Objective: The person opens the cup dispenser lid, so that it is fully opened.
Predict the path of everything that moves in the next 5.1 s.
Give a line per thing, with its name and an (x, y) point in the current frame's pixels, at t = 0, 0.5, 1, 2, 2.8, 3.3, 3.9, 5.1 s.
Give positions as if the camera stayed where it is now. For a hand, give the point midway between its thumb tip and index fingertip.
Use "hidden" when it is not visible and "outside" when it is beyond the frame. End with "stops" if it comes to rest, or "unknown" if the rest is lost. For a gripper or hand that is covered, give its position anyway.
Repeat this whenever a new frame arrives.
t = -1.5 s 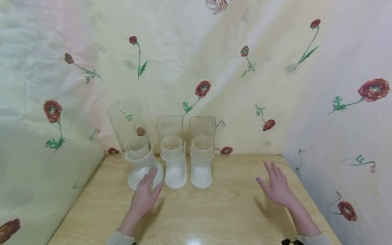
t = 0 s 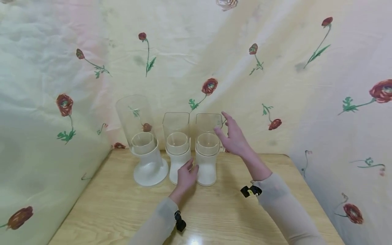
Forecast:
white cup dispenser base: (207, 160) (207, 160) (209, 162) (211, 166) (211, 178) (210, 190) (209, 199) (209, 200)
clear plastic dispenser lid: (209, 130) (209, 131) (211, 132) (214, 134) (216, 143) (215, 155) (213, 165) (212, 168)
left hand: (202, 162) (204, 155) (206, 154) (206, 154) (204, 164) (203, 175) (202, 182) (203, 183)
right hand: (225, 120) (220, 124) (223, 128) (229, 130) (231, 139) (232, 153) (229, 166) (229, 164)

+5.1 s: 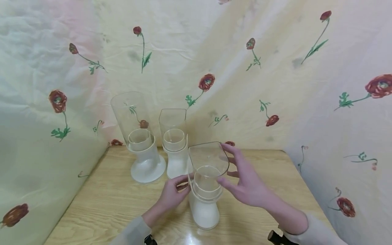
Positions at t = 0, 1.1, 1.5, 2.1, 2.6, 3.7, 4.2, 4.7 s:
white cup dispenser base: (205, 197) (207, 195) (208, 194) (209, 193) (210, 191) stops
clear plastic dispenser lid: (208, 166) (208, 164) (210, 163) (212, 163) (214, 162) stops
left hand: (200, 181) (199, 184) (199, 184) (198, 187) (200, 191) (211, 179) stops
right hand: (225, 161) (228, 155) (229, 153) (229, 150) (228, 147) (208, 157) stops

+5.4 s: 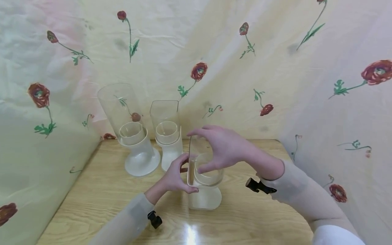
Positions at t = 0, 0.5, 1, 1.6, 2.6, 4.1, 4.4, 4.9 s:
right hand: (199, 153) (199, 153) (198, 154) (199, 149) (215, 154) (203, 152) (205, 152) (206, 148)

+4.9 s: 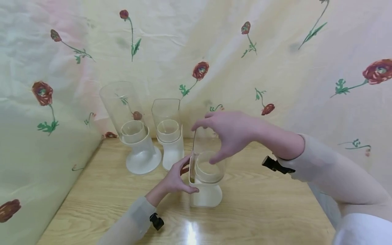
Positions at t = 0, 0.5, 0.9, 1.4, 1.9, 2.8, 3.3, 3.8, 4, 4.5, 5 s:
white cup dispenser base: (207, 182) (207, 181) (206, 181) (205, 181) (203, 182) (200, 179) (200, 168) (202, 161) (202, 159) (201, 155) (200, 153)
clear plastic dispenser lid: (212, 146) (225, 129) (237, 123) (242, 121) (243, 124) (245, 129) (244, 137) (240, 142) (239, 144) (235, 150) (231, 152)
left hand: (205, 172) (203, 174) (201, 175) (198, 175) (194, 172) (197, 166) (198, 157) (200, 152) (199, 150) (198, 147) (198, 146)
right hand: (208, 146) (227, 117) (239, 104) (244, 104) (245, 108) (247, 116) (247, 123) (244, 128) (242, 130) (239, 134) (237, 136)

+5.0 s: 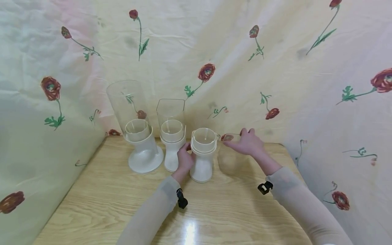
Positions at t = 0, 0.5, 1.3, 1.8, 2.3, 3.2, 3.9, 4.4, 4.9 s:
left hand: (201, 147) (200, 145) (200, 144) (199, 143) (199, 143) (200, 142) (197, 146) (172, 147) (172, 142)
right hand: (240, 139) (239, 138) (239, 139) (237, 139) (238, 140) (237, 141) (237, 137) (227, 112) (196, 110)

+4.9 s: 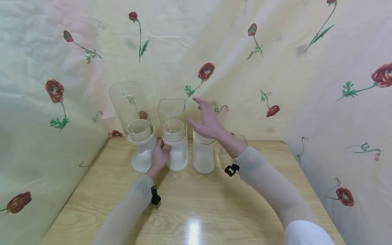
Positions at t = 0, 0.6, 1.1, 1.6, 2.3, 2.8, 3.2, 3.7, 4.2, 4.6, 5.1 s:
white cup dispenser with clear lid: (175, 135) (175, 136) (176, 139) (176, 143) (183, 150) (194, 158) (205, 171) (207, 180) (209, 183) (208, 183) (212, 181)
left hand: (173, 141) (174, 141) (174, 143) (173, 144) (176, 150) (185, 160) (193, 174) (196, 183) (197, 188) stops
right hand: (196, 109) (183, 113) (184, 117) (186, 120) (197, 124) (212, 131) (225, 144) (229, 156) (229, 162) (228, 162) (232, 151)

